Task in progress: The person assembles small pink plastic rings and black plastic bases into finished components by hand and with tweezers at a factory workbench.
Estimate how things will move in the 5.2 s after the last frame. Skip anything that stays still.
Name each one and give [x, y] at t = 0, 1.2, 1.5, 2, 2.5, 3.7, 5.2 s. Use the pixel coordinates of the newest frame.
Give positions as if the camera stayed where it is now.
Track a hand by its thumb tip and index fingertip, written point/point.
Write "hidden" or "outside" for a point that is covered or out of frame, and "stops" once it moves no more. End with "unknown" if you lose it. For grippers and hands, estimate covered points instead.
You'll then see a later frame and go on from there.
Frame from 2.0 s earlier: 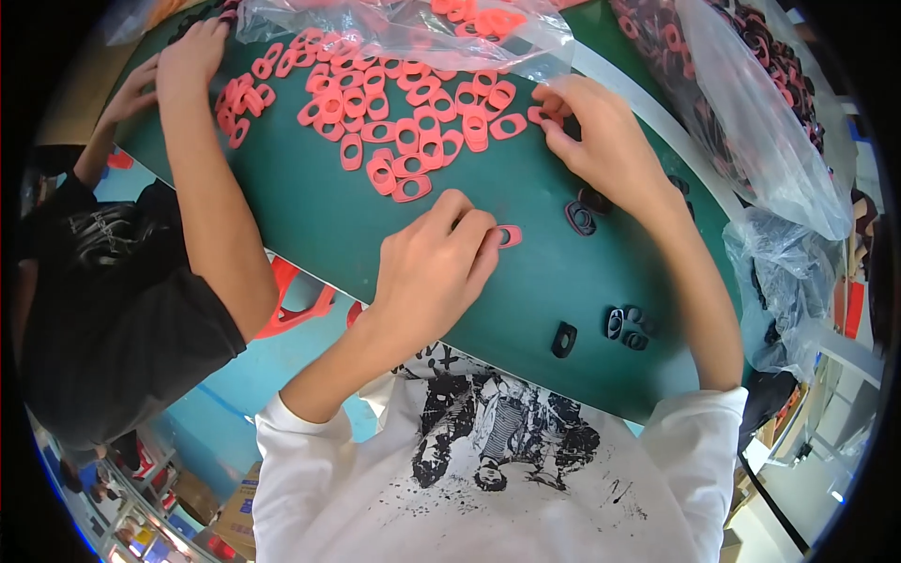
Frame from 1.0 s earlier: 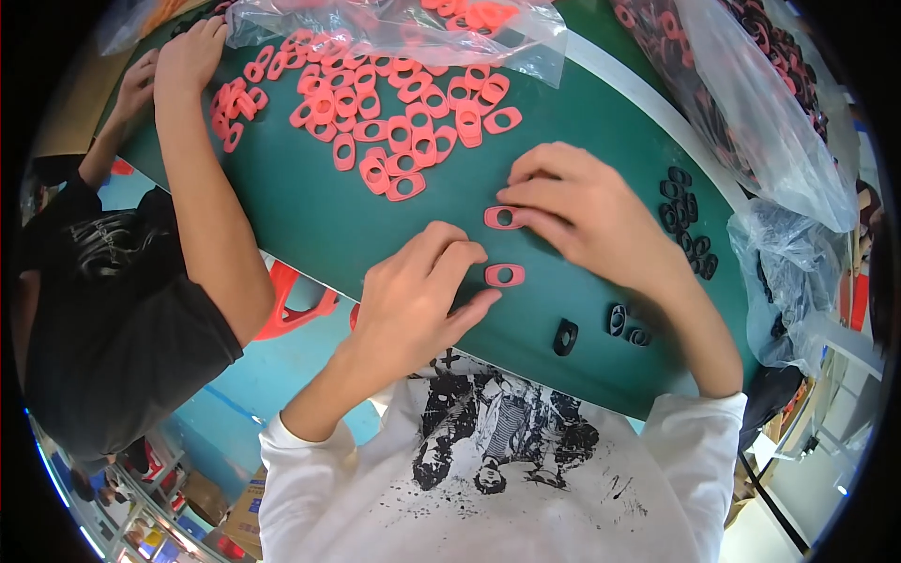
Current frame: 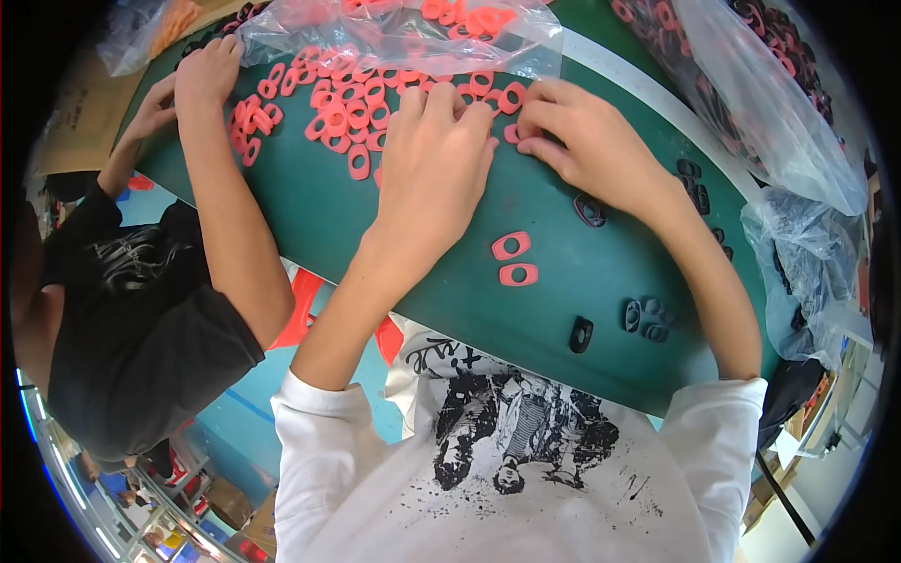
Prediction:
pink plastic ring: [515, 134] [502, 204] [505, 210] [510, 221] [515, 232] stops
pink plastic ring: hidden [517, 97] [516, 100] [533, 144] [509, 191] [508, 213] [508, 213]
pink plastic ring: hidden hidden hidden [482, 133] [482, 133] [495, 154] [487, 172]
left hand: [480, 143]/[478, 125] [509, 268]/[500, 218] [558, 308]/[525, 206] [555, 321]/[533, 225] [450, 186]/[439, 162] [433, 176]/[434, 160] [426, 209]/[422, 201]
right hand: [529, 144]/[531, 128] [563, 124]/[553, 111] [531, 117]/[524, 86] [545, 171]/[542, 145] [504, 202]/[529, 179] [518, 162]/[502, 141] [528, 128]/[518, 97]

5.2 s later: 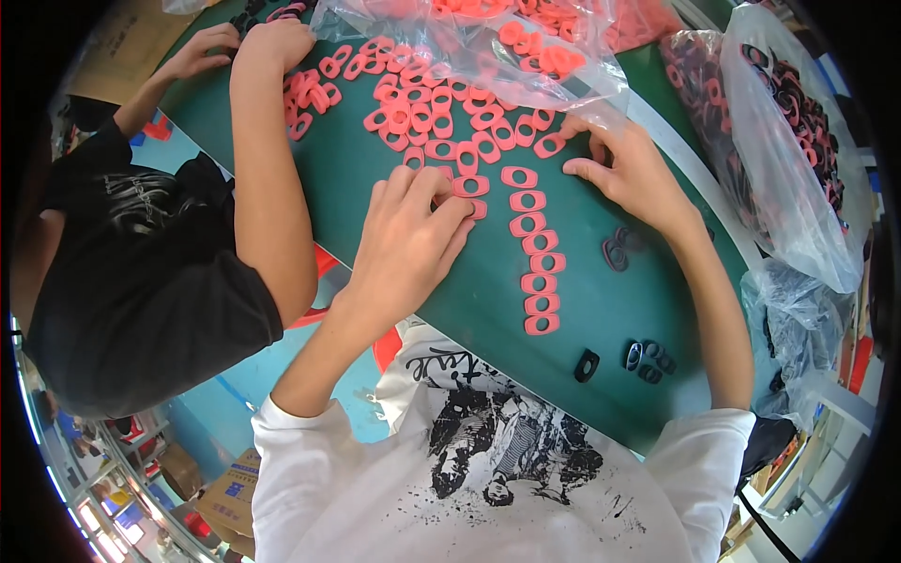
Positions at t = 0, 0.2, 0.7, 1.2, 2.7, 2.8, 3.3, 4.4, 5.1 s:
pink plastic ring: [473, 210] [482, 238] [492, 276] stops
pink plastic ring: [470, 186] [470, 186] [479, 194] [482, 242] stops
pink plastic ring: [550, 144] [549, 149] [560, 147] hidden [492, 235] stops
pink plastic ring: hidden hidden hidden hidden [467, 202] [464, 191] [476, 199] [491, 218] [491, 218]
pink plastic ring: hidden hidden hidden [440, 182] [421, 213] [426, 201] [448, 189] [474, 173] [478, 185]
left hand: [463, 224]/[462, 216] [472, 251]/[470, 244] [471, 217]/[476, 199] [459, 232]/[463, 214] [412, 232]/[417, 216] [416, 221]/[421, 206] [433, 206]/[439, 193] [460, 215]/[447, 164] [480, 206]/[478, 187]
right hand: [570, 168]/[567, 137] [561, 165]/[559, 135] [574, 146]/[573, 138] [521, 166]/[518, 158] [489, 201]/[476, 191] [489, 205]/[480, 195] [513, 197]/[497, 191] [566, 185]/[544, 134] [563, 172]/[561, 149]

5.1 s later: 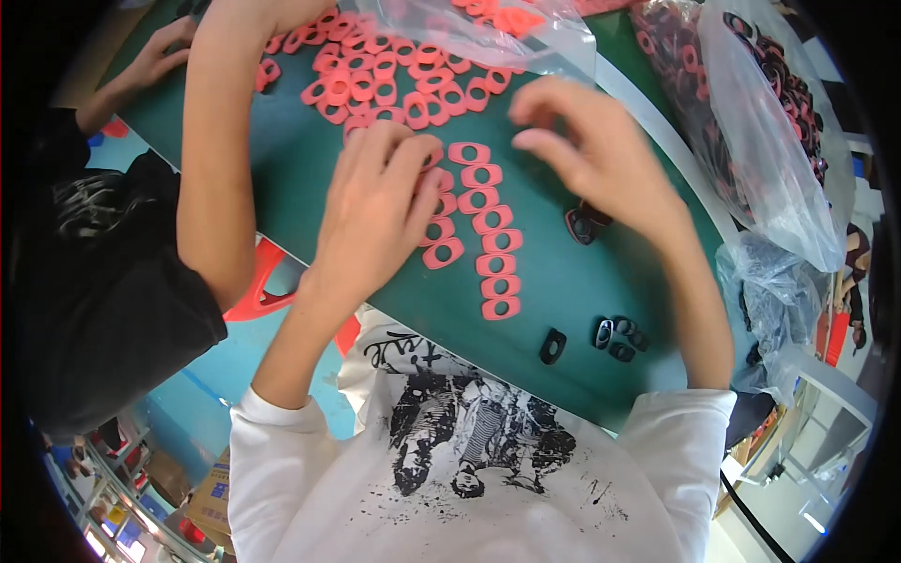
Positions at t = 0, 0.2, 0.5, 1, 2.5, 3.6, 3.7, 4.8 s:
pink plastic ring: [431, 155] [433, 160] [427, 180] stops
black plastic base: [552, 346] [552, 346] [552, 346] hidden [481, 156] [468, 148] [466, 149] [452, 156]
black plastic base: [602, 334] [602, 334] [602, 334] [601, 316] [482, 175] [492, 177] stops
black plastic base: [638, 339] [638, 339] [638, 339] [638, 339] [638, 339] [638, 339] [638, 339] [658, 316]
left hand: [434, 178]/[431, 158] [426, 176]/[431, 155] [438, 228]/[442, 207] [555, 350]/[573, 329] [464, 152]/[475, 135] [449, 148]/[467, 127] [449, 154]/[460, 134] [429, 159]/[445, 137]
right hand: [525, 139]/[524, 114] [625, 235]/[622, 213] [643, 335]/[652, 313] [587, 337]/[600, 295] [510, 192]/[501, 182] [682, 320]/[685, 307] [664, 340]/[667, 329] [648, 332]/[660, 311]

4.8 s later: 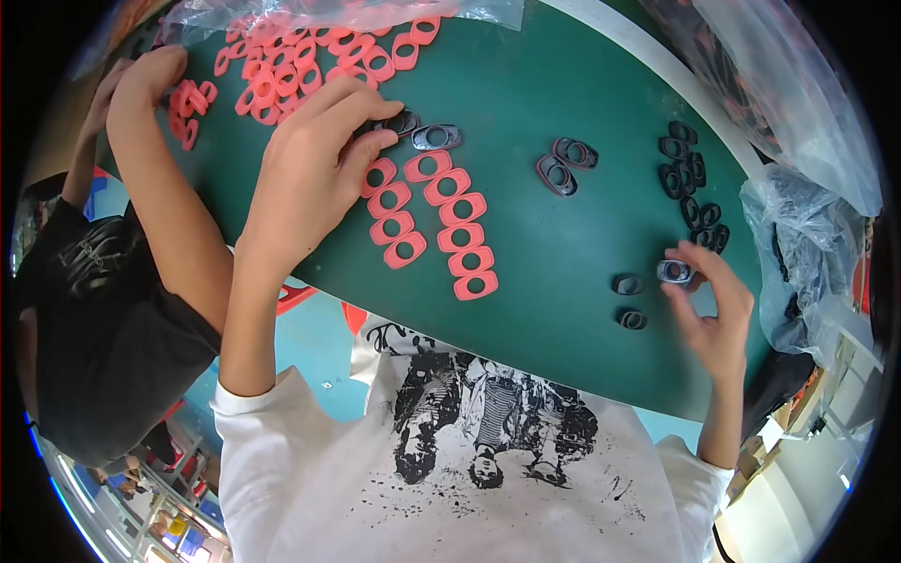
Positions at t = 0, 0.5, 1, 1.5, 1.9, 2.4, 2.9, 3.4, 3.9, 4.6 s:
black plastic base: [628, 284] [628, 284] [524, 231] [379, 151] [371, 153] [368, 160] [364, 132] stops
black plastic base: [674, 272] [662, 272] [644, 224] [434, 168] stops
black plastic base: [632, 320] [632, 320] [632, 320] [632, 320] [632, 320] [632, 320] [632, 320] [632, 320] [622, 327] [604, 361]
black plastic base: hidden hidden hidden hidden hidden hidden [721, 240] [721, 240] [721, 240] [655, 297]
left hand: [374, 133]/[384, 107] [527, 295]/[559, 270] [489, 239]/[509, 206] [363, 150]/[359, 140] [372, 171]/[358, 145] [364, 175]/[353, 161] [364, 151]/[357, 114] [521, 336]/[554, 310] [574, 344]/[597, 330] [559, 376]/[583, 362]
right hand: [667, 289]/[678, 264] [664, 292]/[672, 265] [646, 244]/[653, 223] [484, 183]/[463, 170] [484, 180]/[454, 168] [507, 191]/[489, 167] unknown

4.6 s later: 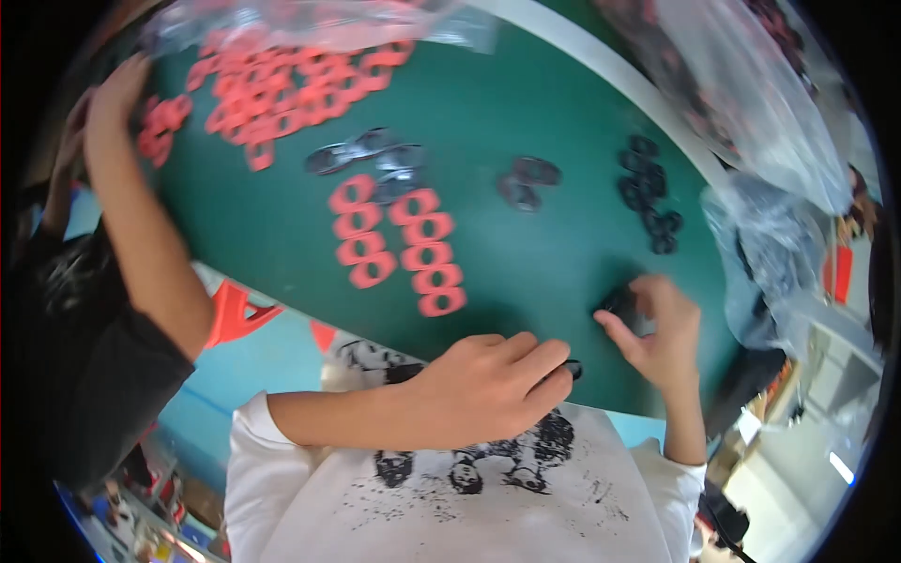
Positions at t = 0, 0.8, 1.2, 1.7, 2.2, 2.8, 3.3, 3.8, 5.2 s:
black plastic base: [569, 370] [357, 190] [363, 187] [357, 187] [344, 184] hidden hidden [332, 181] [332, 181]
black plastic base: [617, 305] [559, 275] [555, 271] [535, 271] [459, 227] [405, 211] [412, 205] stops
left hand: [525, 387]/[548, 372] [347, 214]/[345, 199] [350, 213]/[352, 201] [339, 217]/[346, 207] [327, 219]/[333, 200] [369, 222]/[367, 211] [386, 226]/[385, 214] [420, 234]/[427, 219] [307, 264]/[299, 253]
right hand: [594, 317]/[635, 290] [569, 304]/[573, 288] [562, 302]/[565, 272] [549, 289]/[554, 269] [502, 235]/[488, 221] [459, 220]/[434, 209] [502, 176]/[492, 162] [685, 275]/[696, 259] [523, 292]/[523, 278]

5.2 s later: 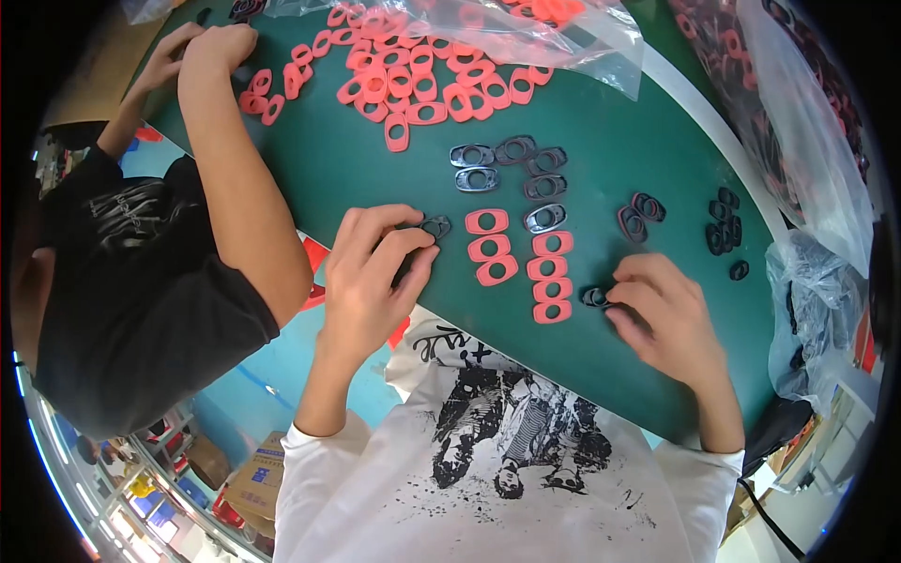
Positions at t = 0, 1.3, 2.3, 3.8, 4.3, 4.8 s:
black plastic base: [432, 228] [488, 222] [492, 220] [486, 204] stops
black plastic base: [595, 297] [594, 262] [551, 242] stops
black plastic base: hidden hidden hidden hidden [530, 311] [465, 276]
black plastic base: hidden hidden hidden [725, 298] [626, 312] [589, 294]
left hand: [418, 250]/[417, 238] [472, 245]/[476, 234] [463, 243]/[481, 229] [667, 318]/[676, 306] [525, 343]/[545, 306] [468, 280]/[457, 263]
right hand: [615, 312]/[621, 299] [618, 286]/[605, 270] [590, 270]/[565, 247] [711, 292]/[726, 278] [618, 320]/[624, 292] [582, 316]/[596, 292]

